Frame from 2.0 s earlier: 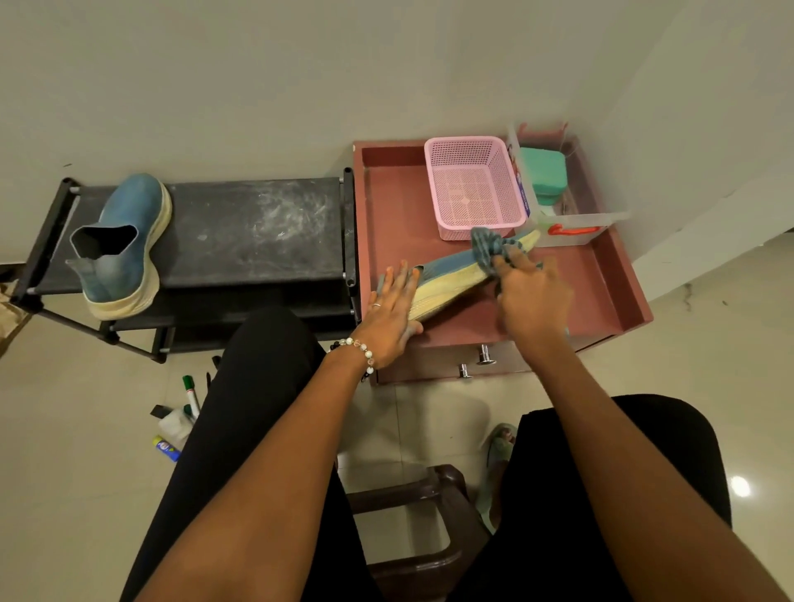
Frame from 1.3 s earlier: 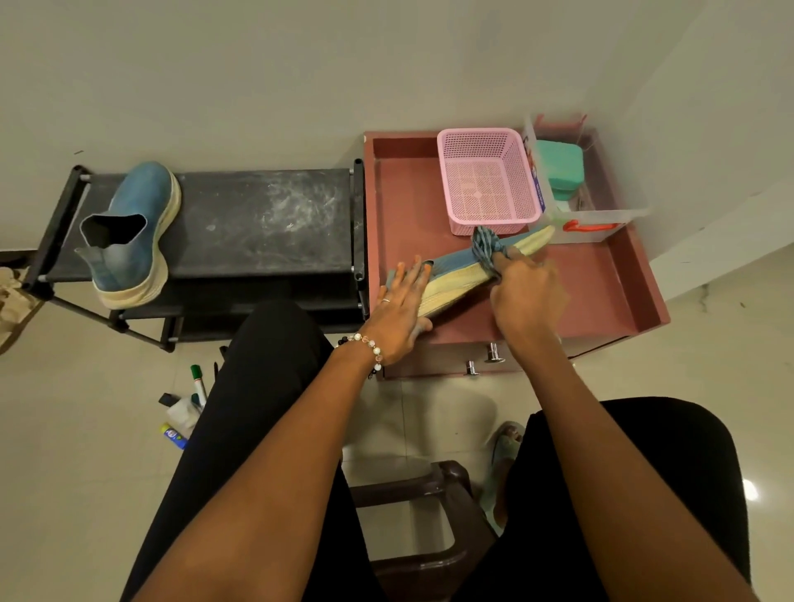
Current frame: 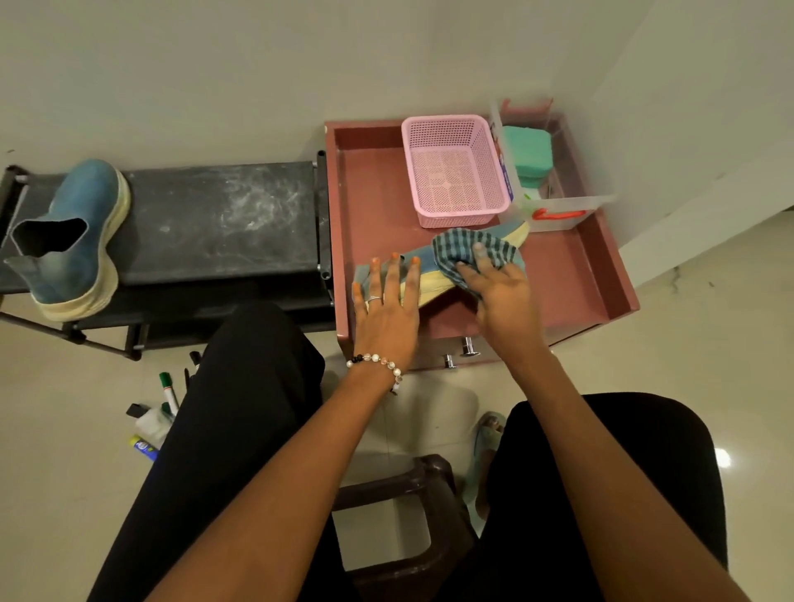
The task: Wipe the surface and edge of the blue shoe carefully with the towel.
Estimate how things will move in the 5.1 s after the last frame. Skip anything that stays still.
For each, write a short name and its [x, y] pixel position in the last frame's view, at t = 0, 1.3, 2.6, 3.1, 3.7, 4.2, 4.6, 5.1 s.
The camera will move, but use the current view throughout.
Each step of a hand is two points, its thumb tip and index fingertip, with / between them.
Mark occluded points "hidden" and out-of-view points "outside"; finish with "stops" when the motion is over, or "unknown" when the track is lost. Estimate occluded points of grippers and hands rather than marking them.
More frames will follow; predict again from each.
blue slip-on shoe: [432, 269] [431, 284] [464, 293] [463, 298] [458, 295] [448, 298] [450, 293] [444, 298]
blue striped towel: [469, 252] [468, 266] [538, 289] [457, 320] [453, 326] [476, 318] [465, 316] [478, 312]
left hand: [398, 310]/[409, 255] [386, 320]/[417, 257] [383, 309]/[415, 283] [400, 347]/[412, 291] [394, 330]/[404, 290] [392, 339]/[404, 292] stops
right hand: [485, 291]/[463, 275] [467, 321]/[446, 289] [550, 317]/[542, 285] [429, 360]/[430, 317] [466, 347]/[447, 324] [499, 343]/[475, 321] [484, 345]/[457, 315] [490, 332]/[478, 317]

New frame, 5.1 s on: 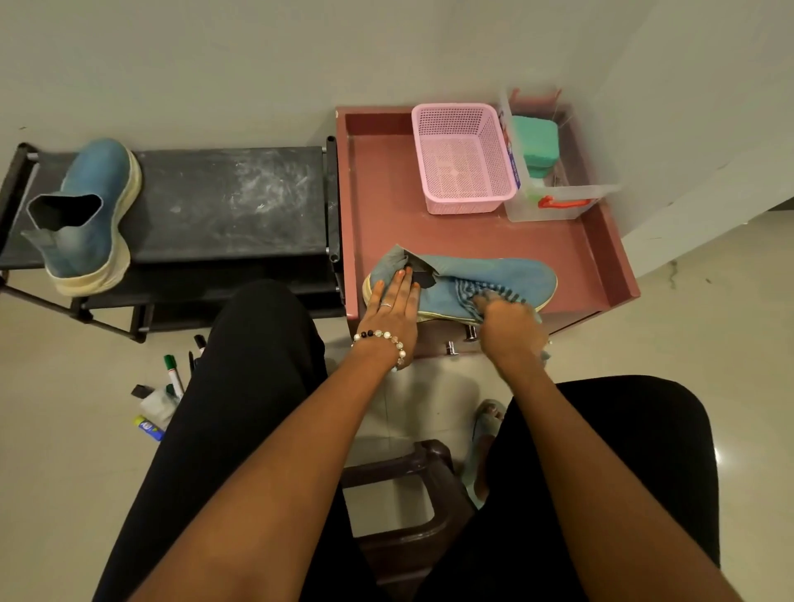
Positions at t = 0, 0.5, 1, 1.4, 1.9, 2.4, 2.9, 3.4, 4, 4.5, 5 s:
blue slip-on shoe: [452, 281] [461, 287] [460, 288] [458, 290] [437, 287] [437, 287] [437, 287] [442, 290] [461, 275] [452, 285] [468, 277]
blue striped towel: [484, 295] [531, 294] [506, 343] [528, 319] [482, 310] [452, 306] [507, 308] [471, 278] [429, 291] [473, 326] [437, 308]
left hand: [399, 323]/[412, 275] [399, 321]/[412, 274] [404, 322]/[414, 276] [400, 286]/[409, 270] [443, 262]/[446, 269] [407, 260]/[408, 263] [456, 309]/[457, 293] [399, 303]/[408, 276] stops
right hand: [495, 314]/[484, 301] [547, 308]/[536, 294] [519, 332]/[492, 302] [550, 303]/[540, 286] [498, 278]/[471, 277] [475, 333]/[465, 332] [514, 278]/[503, 277] [486, 304]/[485, 281] [435, 323]/[429, 295] [497, 345]/[477, 324] [466, 339]/[433, 295]

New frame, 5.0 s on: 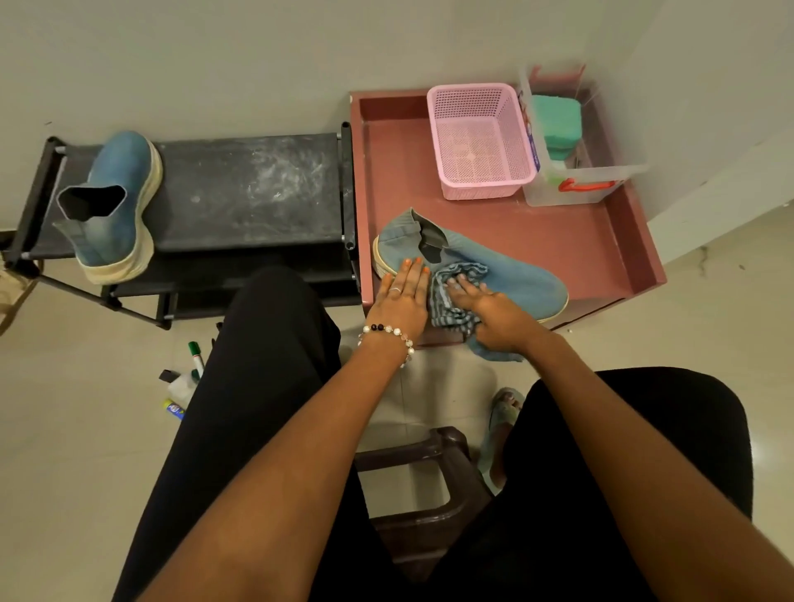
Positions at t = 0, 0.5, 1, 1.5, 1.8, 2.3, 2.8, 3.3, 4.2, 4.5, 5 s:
blue slip-on shoe: [484, 263] [478, 272] [467, 276] [477, 268] [462, 268] [474, 259] [479, 269] [472, 276] [436, 261] [443, 260] [439, 250]
blue striped towel: [452, 295] [444, 287] [504, 320] [445, 289] [483, 313] [464, 310] [449, 299] [570, 285] [468, 264] [455, 307] [471, 293]
right hand: [482, 326]/[448, 282] [449, 312]/[432, 284] [533, 331]/[494, 305] [462, 309]/[433, 273] [500, 324]/[471, 297] [483, 330]/[457, 288] [473, 326]/[441, 281] [597, 303]/[580, 268] [483, 292]/[489, 238] [460, 333]/[448, 302] [440, 319]/[435, 280]

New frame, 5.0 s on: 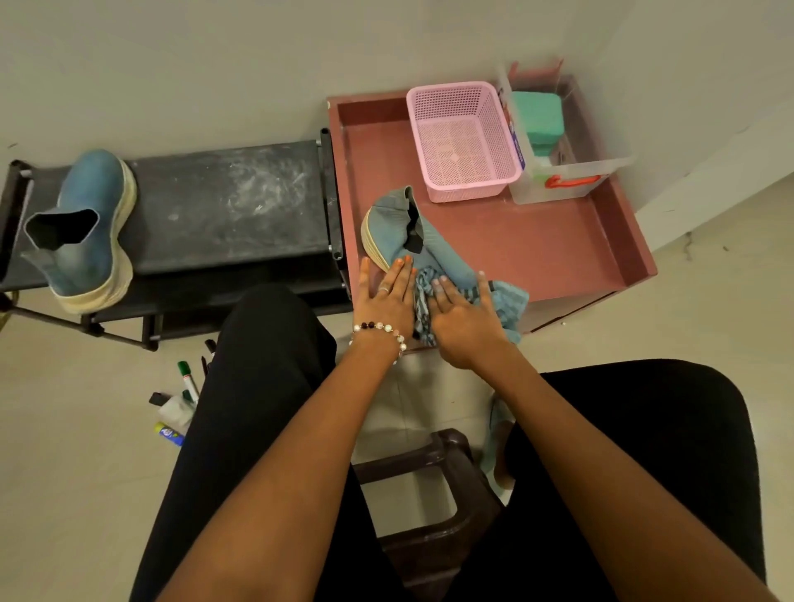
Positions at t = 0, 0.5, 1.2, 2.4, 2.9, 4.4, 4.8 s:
blue slip-on shoe: [429, 256] [431, 248] [429, 247] [422, 231] [430, 264] [433, 274] [437, 278]
blue striped towel: [465, 298] [463, 287] [463, 286] [480, 274] [450, 329] [467, 348] [534, 291]
left hand: [411, 303]/[415, 263] [420, 335]/[414, 266] [434, 349]/[412, 267] [406, 366]/[407, 270] [407, 358]/[404, 265] [397, 365]/[403, 267] [399, 326]/[409, 264]
right hand: [435, 326]/[428, 286] [423, 322]/[427, 276] [420, 325]/[421, 277] [419, 289]/[415, 252] [460, 337]/[444, 301] [506, 348]/[457, 324] [559, 310]/[542, 295]

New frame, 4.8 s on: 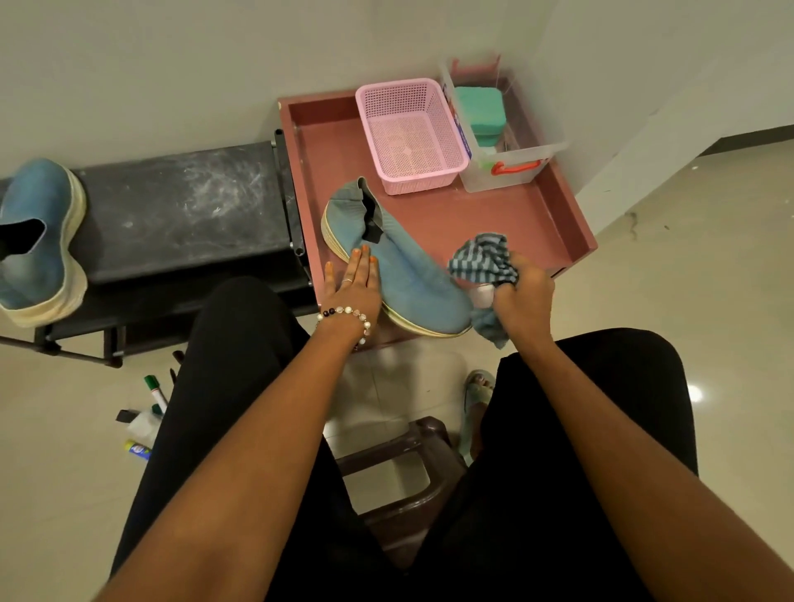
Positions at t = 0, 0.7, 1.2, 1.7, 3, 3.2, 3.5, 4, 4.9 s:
blue slip-on shoe: [397, 266] [374, 251] [375, 246] stops
blue striped towel: [484, 268] [451, 279] [396, 335] [395, 339] [390, 342] [383, 303] [386, 336] [392, 287] [386, 318]
left hand: [364, 315]/[369, 254] [375, 308]/[357, 261] [364, 297]/[357, 257] [360, 297]/[358, 258] [366, 298]/[360, 259] [348, 295]/[358, 258] [356, 298]/[358, 258] [347, 300]/[358, 256] [346, 303]/[359, 255]
right hand: [508, 284]/[492, 272] [460, 292]/[449, 284] [425, 341]/[396, 311] [424, 336]/[390, 306] [403, 346]/[384, 311] [381, 314]/[372, 279] [397, 341]/[384, 305] [378, 322]/[380, 282] [399, 306]/[401, 313]

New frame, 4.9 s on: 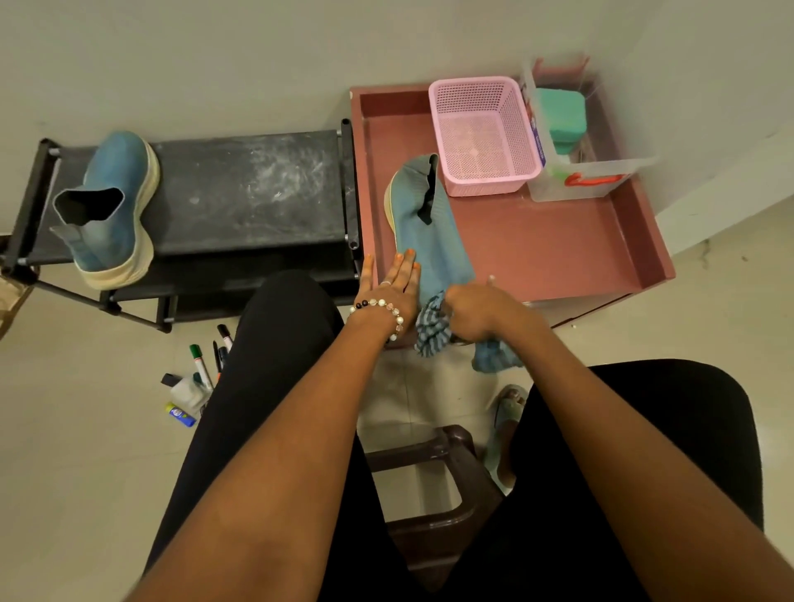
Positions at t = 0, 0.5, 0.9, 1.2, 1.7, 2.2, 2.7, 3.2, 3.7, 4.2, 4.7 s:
blue slip-on shoe: [434, 246] [430, 233] [418, 220] [433, 238] [417, 214] [436, 242] [417, 214] [435, 235] [422, 216] [418, 220] [431, 225]
blue striped towel: [437, 325] [440, 268] [442, 244] [441, 275] [436, 234] [443, 288] [432, 233] [440, 269] [434, 243] [432, 241] [437, 256]
left hand: [396, 303]/[414, 255] [434, 309]/[421, 258] [438, 310]/[417, 262] [426, 307]/[415, 256] [436, 314]/[412, 263] [407, 295]/[413, 251] [434, 314]/[416, 259] [424, 310]/[418, 255] [434, 311]/[418, 258] stops
right hand: [453, 314]/[453, 322] [434, 309]/[432, 271] [427, 284]/[434, 242] [439, 312]/[435, 277] [435, 262]/[428, 230] [439, 322]/[432, 291] [433, 262]/[428, 227] [426, 308]/[435, 265] [430, 276]/[428, 239] [433, 270]/[431, 237] [434, 298]/[432, 258]

